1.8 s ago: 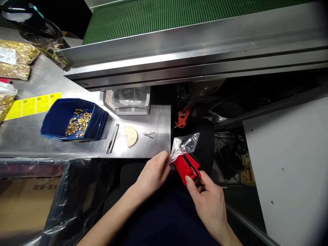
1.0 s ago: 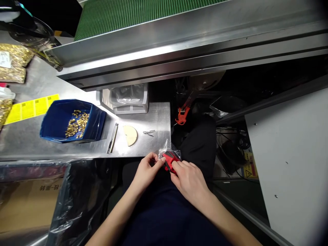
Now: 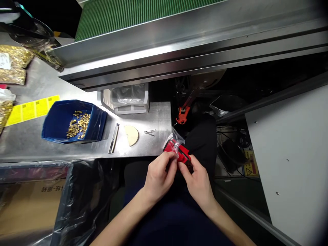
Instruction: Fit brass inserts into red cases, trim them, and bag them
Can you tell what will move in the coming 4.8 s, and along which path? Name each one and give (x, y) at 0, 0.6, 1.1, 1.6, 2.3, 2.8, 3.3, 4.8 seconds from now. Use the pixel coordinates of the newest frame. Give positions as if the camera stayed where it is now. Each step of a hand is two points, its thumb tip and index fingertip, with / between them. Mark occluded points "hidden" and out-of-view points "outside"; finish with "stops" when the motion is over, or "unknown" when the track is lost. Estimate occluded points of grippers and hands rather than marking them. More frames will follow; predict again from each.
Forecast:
red and black plastic case: (178, 152) (170, 153) (161, 160) (163, 157) (166, 160) (167, 159) (163, 155) (158, 164)
small clear plastic bag: (175, 141) (170, 146) (158, 152) (162, 153) (165, 155) (166, 157) (163, 151) (155, 159)
left hand: (175, 161)/(178, 158) (171, 160)/(170, 157) (160, 163)/(155, 159) (156, 160)/(159, 162) (163, 164)/(163, 166) (162, 165)/(164, 169) (158, 161)/(157, 161) (156, 159)/(160, 154)
right hand: (180, 163)/(180, 163) (171, 164)/(173, 165) (165, 155)/(164, 151) (177, 153)/(176, 151) (179, 153)/(175, 152) (170, 163)/(176, 163) (177, 171)/(174, 161) (163, 169)/(160, 164)

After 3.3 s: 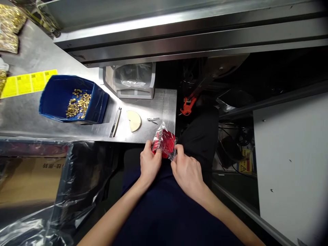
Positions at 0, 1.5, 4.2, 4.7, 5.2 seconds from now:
red and black plastic case: (165, 143) (160, 151) hidden hidden hidden
small clear plastic bag: (165, 139) (157, 146) hidden hidden hidden
small brass insert: hidden hidden hidden (55, 95) (119, 128)
left hand: (159, 149)/(158, 149) (160, 146)/(163, 142) (82, 101)/(79, 101) (64, 97)/(58, 98) (121, 128)/(121, 129)
right hand: (178, 160)/(176, 150) (164, 157)/(162, 152) unknown

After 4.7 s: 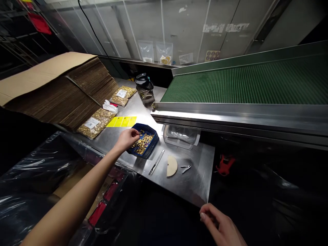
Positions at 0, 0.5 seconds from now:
small brass insert: (139, 135) (187, 186)
left hand: (143, 137)/(139, 136) (190, 189)/(185, 186)
right hand: (200, 214)/(202, 224) (188, 192)/(187, 190)

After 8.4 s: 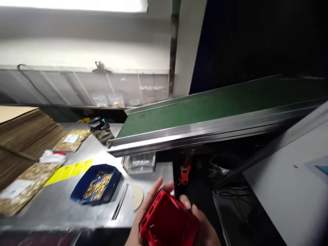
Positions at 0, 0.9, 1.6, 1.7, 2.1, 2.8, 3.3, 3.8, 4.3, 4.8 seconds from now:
red and black plastic case: (169, 222) outside outside outside outside outside outside outside outside outside
metal nail clipper: hidden (157, 191) (157, 191) (157, 191) (157, 191) (157, 191) (160, 191) (168, 199) (173, 199) (175, 200)
left hand: (156, 210)/(161, 183) outside outside outside outside outside outside (157, 242)/outside outside outside
right hand: (190, 204)/(179, 209) (183, 241)/outside (187, 237)/outside (187, 238)/outside (194, 235)/outside (172, 204)/(169, 201) (159, 194)/(159, 191) (169, 201)/(167, 199) (174, 202)/(171, 197) (174, 207)/(174, 202)

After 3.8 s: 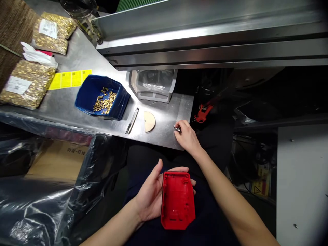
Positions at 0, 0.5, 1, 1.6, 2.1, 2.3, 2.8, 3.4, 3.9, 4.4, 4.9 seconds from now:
red and black plastic case: (178, 200) (182, 204) (181, 199) (183, 193) (183, 195) (187, 196) (185, 200) (184, 200) (176, 186) (177, 184) (178, 187)
metal nail clipper: (177, 129) (183, 131) (188, 132) (182, 176) (183, 178) (192, 171) (182, 178) (201, 141) (182, 177) (177, 187) (193, 146)
left hand: (164, 161)/(188, 170) (182, 210)/(186, 171) (183, 201)/(184, 168) (188, 195)/(187, 164) (190, 198)/(187, 167) (189, 196)/(190, 167) (187, 190)/(192, 173) (185, 193)/(189, 172) (184, 206)/(177, 157) (190, 219)/(179, 159) (185, 206)/(176, 161)
right hand: (178, 131)/(176, 129) (183, 133)/(180, 128) (185, 138)/(185, 134) (183, 181)/(181, 175) (185, 181)/(181, 179) (193, 176)/(190, 172) (188, 185)/(179, 177) (199, 145)/(203, 138) (184, 181)/(178, 175) (177, 191)/(170, 188) (192, 151)/(191, 147)

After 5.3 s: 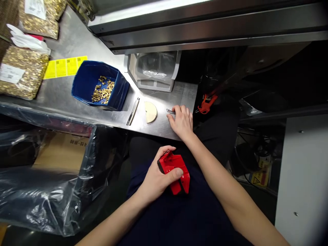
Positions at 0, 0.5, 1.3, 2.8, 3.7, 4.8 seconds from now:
red and black plastic case: (174, 172) (176, 164) (183, 165) (177, 175) (181, 175) (177, 159)
left hand: (184, 170)/(175, 151) (175, 145)/(176, 150) (183, 163)/(189, 156) (185, 194)/(189, 164) (193, 193)/(194, 160) (170, 142)/(182, 139)
right hand: (169, 114)/(172, 111) (180, 184)/(181, 182) (180, 169)/(178, 171) (186, 178)/(183, 183) (193, 179)/(192, 186) (180, 170)/(177, 175)

